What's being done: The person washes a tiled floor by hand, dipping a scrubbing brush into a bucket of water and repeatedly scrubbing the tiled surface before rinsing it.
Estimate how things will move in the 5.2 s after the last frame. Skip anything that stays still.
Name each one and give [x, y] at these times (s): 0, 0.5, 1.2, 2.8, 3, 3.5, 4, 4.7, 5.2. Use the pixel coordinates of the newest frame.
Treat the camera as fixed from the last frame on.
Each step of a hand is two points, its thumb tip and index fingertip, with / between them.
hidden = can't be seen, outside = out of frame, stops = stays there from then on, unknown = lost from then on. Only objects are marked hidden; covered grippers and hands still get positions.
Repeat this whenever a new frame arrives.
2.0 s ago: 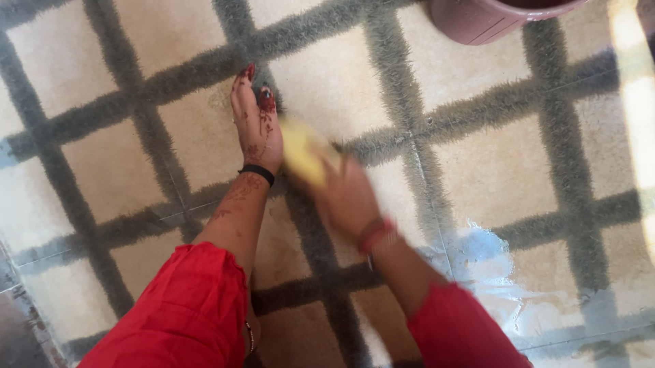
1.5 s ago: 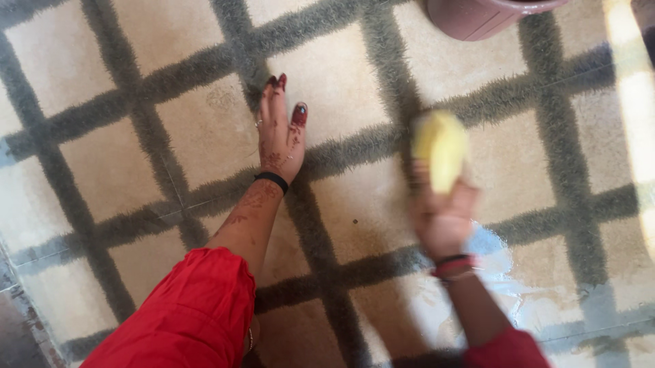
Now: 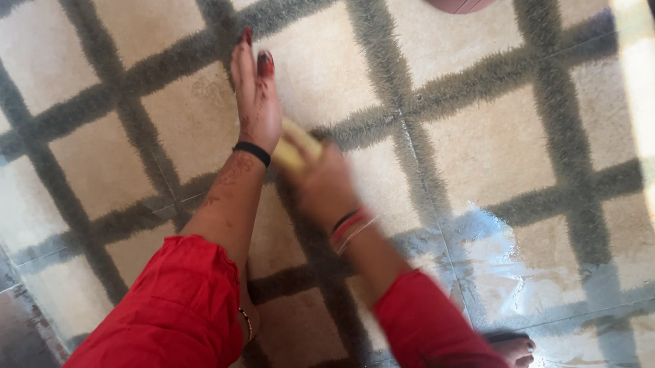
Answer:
yellow scrubbing brush: [295, 149] [328, 189] [392, 141] [491, 108] stops
mauve plastic bucket: [461, 4] [461, 4] [461, 4] hidden outside [234, 97] stops
left hand: [265, 59]/[245, 30] [301, 87]/[280, 55] [363, 185]/[339, 100] unknown
right hand: [302, 179]/[280, 163] [329, 222]/[314, 198] [392, 175]/[400, 153] [478, 134]/[481, 111] [463, 135]/[462, 114] [279, 103]/[259, 86] [270, 60]/[264, 64] [457, 25]/[427, 63] [468, 103]/[507, 56]

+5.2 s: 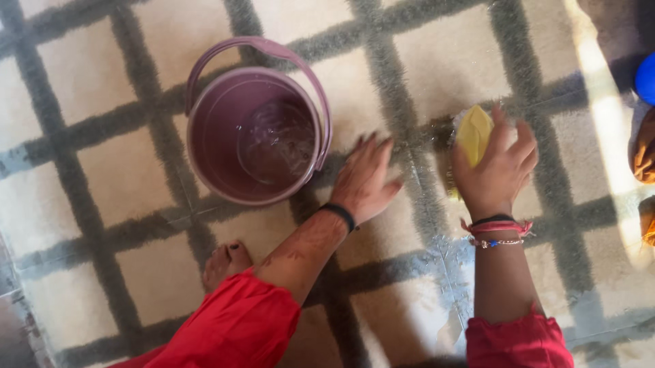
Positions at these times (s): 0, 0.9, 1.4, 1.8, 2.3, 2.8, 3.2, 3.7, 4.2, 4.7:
yellow scrubbing brush: [474, 145] [400, 121] [388, 165] [463, 145] [542, 109] [466, 90] [384, 131] [558, 141] [527, 177] [378, 238]
left hand: [403, 178]/[394, 129] [365, 245]/[357, 163] [364, 240]/[355, 159] [361, 244]/[355, 159] stops
right hand: [465, 141]/[501, 103] [399, 148]/[408, 125] [390, 186]/[401, 153] [433, 171]/[462, 148] [502, 141]/[541, 115] [448, 132]/[468, 106] [380, 166]/[397, 141] [520, 166]/[564, 143] [493, 201]/[535, 187] [392, 267]/[387, 247]

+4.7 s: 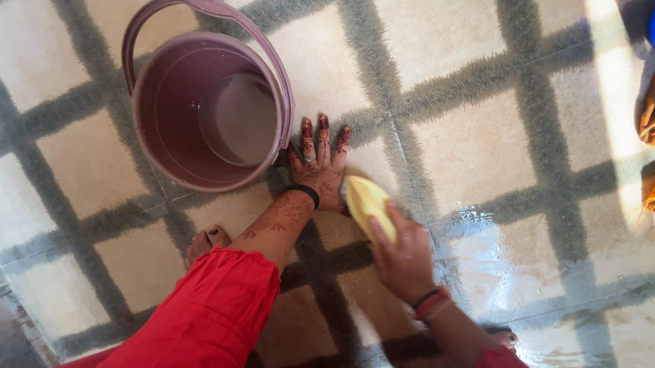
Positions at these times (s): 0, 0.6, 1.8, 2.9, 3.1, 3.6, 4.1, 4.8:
yellow scrubbing brush: [372, 210] [383, 225] [371, 137] [427, 91] [465, 80] [490, 66] [454, 80] [445, 43]
right hand: [387, 239]/[382, 219] [398, 247]/[397, 228] [384, 156]/[389, 131] [410, 118]/[411, 85] [435, 112]/[445, 82] [448, 95]/[471, 65] [441, 110]/[443, 81] [408, 86]/[423, 45]

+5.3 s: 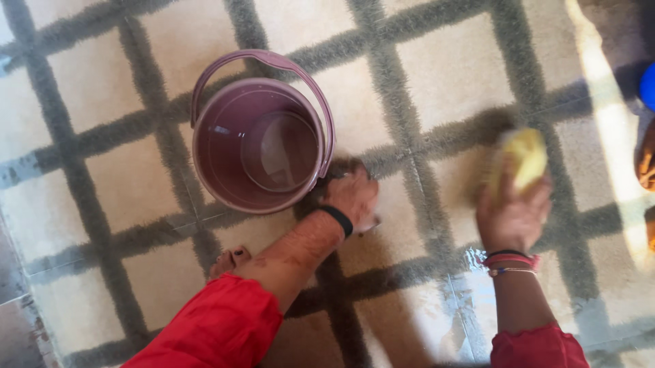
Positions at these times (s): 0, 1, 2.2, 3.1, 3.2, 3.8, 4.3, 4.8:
yellow scrubbing brush: [517, 168] [520, 186] [520, 186] [514, 122] [526, 116] [382, 110] [583, 116] [421, 26]
left hand: [377, 220]/[375, 180] [271, 143]/[284, 140] [414, 120]/[430, 127] [387, 226]/[378, 176] [386, 222]/[380, 176] [379, 222]/[375, 182] stops
right hand: [480, 185]/[502, 152] [308, 143]/[299, 140] [477, 135]/[451, 122] [487, 151]/[516, 119] [480, 147]/[507, 113] [393, 139]/[389, 97] [539, 137]/[572, 104] [411, 69]/[411, 36]

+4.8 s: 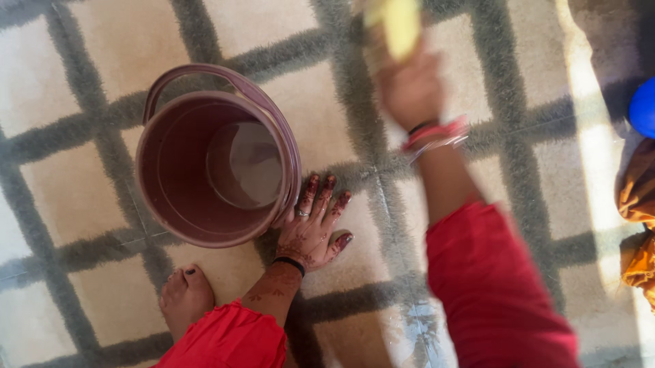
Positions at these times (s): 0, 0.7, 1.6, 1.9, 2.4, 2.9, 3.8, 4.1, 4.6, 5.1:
yellow scrubbing brush: [397, 22] [368, 199] [489, 242] [406, 281] [546, 262] [530, 226] [413, 130] [395, 269] [523, 101] [355, 184]
left hand: [347, 236]/[347, 191] [348, 231]/[345, 188] [345, 243]/[346, 196] [346, 244]/[345, 195] [347, 243]/[341, 191] [350, 247]/[343, 192] [338, 241]/[334, 197] [338, 243]/[330, 197] stops
right hand: [386, 70]/[386, 32] [376, 234]/[371, 204] [479, 272]/[477, 235] [417, 323]/[411, 287] [509, 295]/[524, 265] [493, 255]/[511, 240] [409, 166]/[406, 138] [393, 292]/[376, 272] [491, 135]/[507, 101] [358, 204]/[361, 176]

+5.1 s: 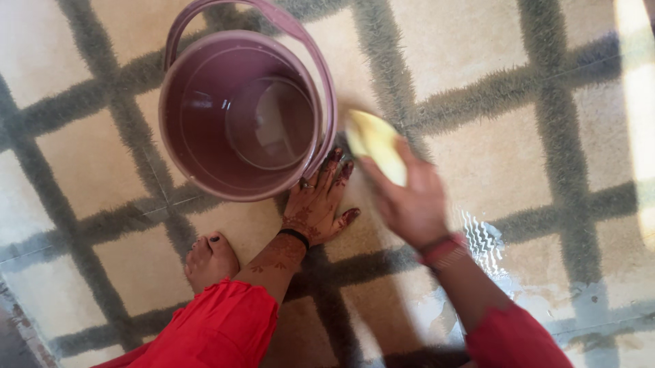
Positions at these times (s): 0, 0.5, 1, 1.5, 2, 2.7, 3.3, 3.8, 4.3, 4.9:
yellow scrubbing brush: [377, 148] [465, 106] [436, 151] [373, 243] [337, 126] [389, 54] [335, 65] [539, 138] [520, 31] [349, 174]
mauve plastic bucket: [243, 114] [221, 96] [201, 81] [196, 85] [179, 83] stops
left hand: [356, 212]/[347, 164] [322, 176]/[302, 140] [288, 153]/[279, 129] [287, 147]/[276, 127] [330, 188]/[309, 148] [332, 196]/[331, 156] [334, 199]/[330, 157] [332, 201]/[328, 158] [334, 202]/[329, 159] [335, 205]/[329, 162]
right hand: [379, 169]/[384, 139] [437, 146]/[446, 109] [421, 191]/[418, 156] [380, 257]/[381, 232] [360, 160]/[345, 130] [391, 108]/[404, 57] [343, 110]/[334, 76] [495, 135]/[542, 115] [492, 81]/[509, 55] [364, 194]/[360, 165]

